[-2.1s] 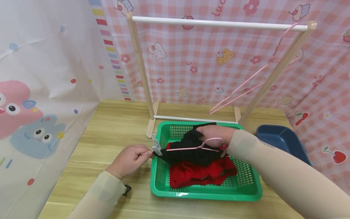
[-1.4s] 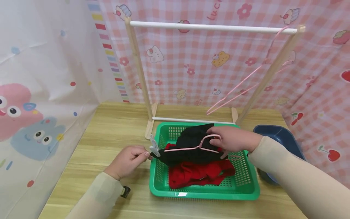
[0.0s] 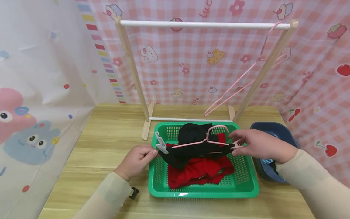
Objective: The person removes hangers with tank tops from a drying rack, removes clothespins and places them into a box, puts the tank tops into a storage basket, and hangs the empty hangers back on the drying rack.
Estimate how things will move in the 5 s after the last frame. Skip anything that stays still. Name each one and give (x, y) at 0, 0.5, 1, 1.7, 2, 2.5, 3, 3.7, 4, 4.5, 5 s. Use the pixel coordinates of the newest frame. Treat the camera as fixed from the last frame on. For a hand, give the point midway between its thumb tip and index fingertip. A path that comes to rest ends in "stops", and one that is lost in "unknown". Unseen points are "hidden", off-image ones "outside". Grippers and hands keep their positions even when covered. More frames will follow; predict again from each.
pink clothespin: (236, 145) (240, 143) (239, 143) (248, 136) (260, 129) (271, 137) (272, 145) (275, 154) (275, 156) (274, 159) (274, 159)
right hand: (226, 144) (232, 147) (233, 149) (241, 142) (252, 135) (263, 139) (268, 149) (272, 155) (272, 157) (271, 159) (269, 157)

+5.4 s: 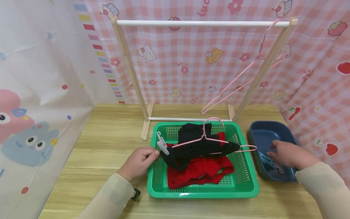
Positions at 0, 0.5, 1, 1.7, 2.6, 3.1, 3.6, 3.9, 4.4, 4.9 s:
black tank top: (195, 147) (196, 147) (195, 147) (192, 139) (198, 140) (198, 140) (198, 140) (199, 140) (199, 133) (179, 154)
gray clothespin: (162, 145) (162, 144) (163, 144) (163, 144) (156, 147) (155, 151) (155, 150) (155, 148) (167, 144) (183, 142)
right hand: (263, 150) (251, 142) (229, 147) (186, 159) (156, 152) (157, 155) (157, 154) (155, 153) (163, 149) (179, 148)

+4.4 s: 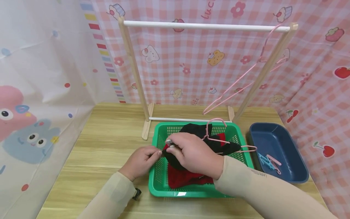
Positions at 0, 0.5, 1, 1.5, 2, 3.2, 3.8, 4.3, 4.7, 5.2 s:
black tank top: (201, 133) (180, 153) (184, 149) (193, 146) (197, 146) stops
gray clothespin: (170, 142) (186, 141) (194, 140) (210, 147) (249, 147) (280, 152) (284, 157) (283, 159) (284, 160) (284, 162)
right hand: (166, 147) (182, 147) (187, 143) (202, 146) (240, 148) (272, 153) (277, 158) (278, 163) unknown

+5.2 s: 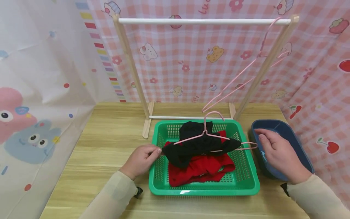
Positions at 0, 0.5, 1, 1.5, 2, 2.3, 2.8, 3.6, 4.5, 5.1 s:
pink plastic hanger: (205, 133) (206, 134) (206, 135) (206, 134) (200, 132) (196, 131) (195, 134) (190, 139) (182, 134) (182, 134)
left hand: (161, 152) (161, 153) (160, 153) (159, 150) (153, 150) (150, 150) (152, 151) (154, 152) (151, 149) (151, 149)
right hand: (251, 133) (223, 140) (223, 139) (227, 141) (233, 139) stops

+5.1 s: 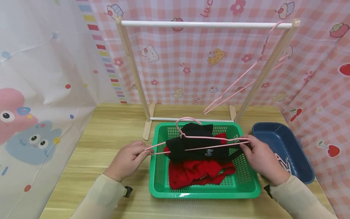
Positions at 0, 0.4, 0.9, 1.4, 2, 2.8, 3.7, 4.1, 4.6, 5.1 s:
pink plastic hanger: (183, 136) (182, 136) (184, 135) (184, 135) (187, 135) (204, 139) (214, 143) (216, 141) (227, 137) (235, 132)
left hand: (152, 150) (152, 151) (152, 151) (152, 151) (154, 152) (166, 150) (177, 152) (179, 158) (174, 160) (171, 160)
right hand: (235, 141) (234, 141) (235, 139) (235, 140) (233, 139) (219, 144) (209, 142) (213, 142) (223, 138) (230, 132)

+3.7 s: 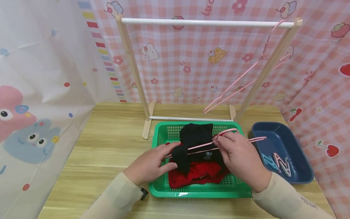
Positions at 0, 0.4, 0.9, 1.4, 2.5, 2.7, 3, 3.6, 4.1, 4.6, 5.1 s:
pink plastic hanger: (214, 142) (217, 141) (227, 137) (235, 132) (233, 131) (231, 132) (229, 132) (225, 131) (217, 131) (209, 132) (199, 129)
left hand: (177, 152) (179, 157) (174, 159) (171, 160) (174, 159) stops
right hand: (210, 142) (214, 141) (223, 137) (230, 132) (226, 133) (225, 133) (223, 134) (220, 132) (211, 134) (205, 134) (196, 131)

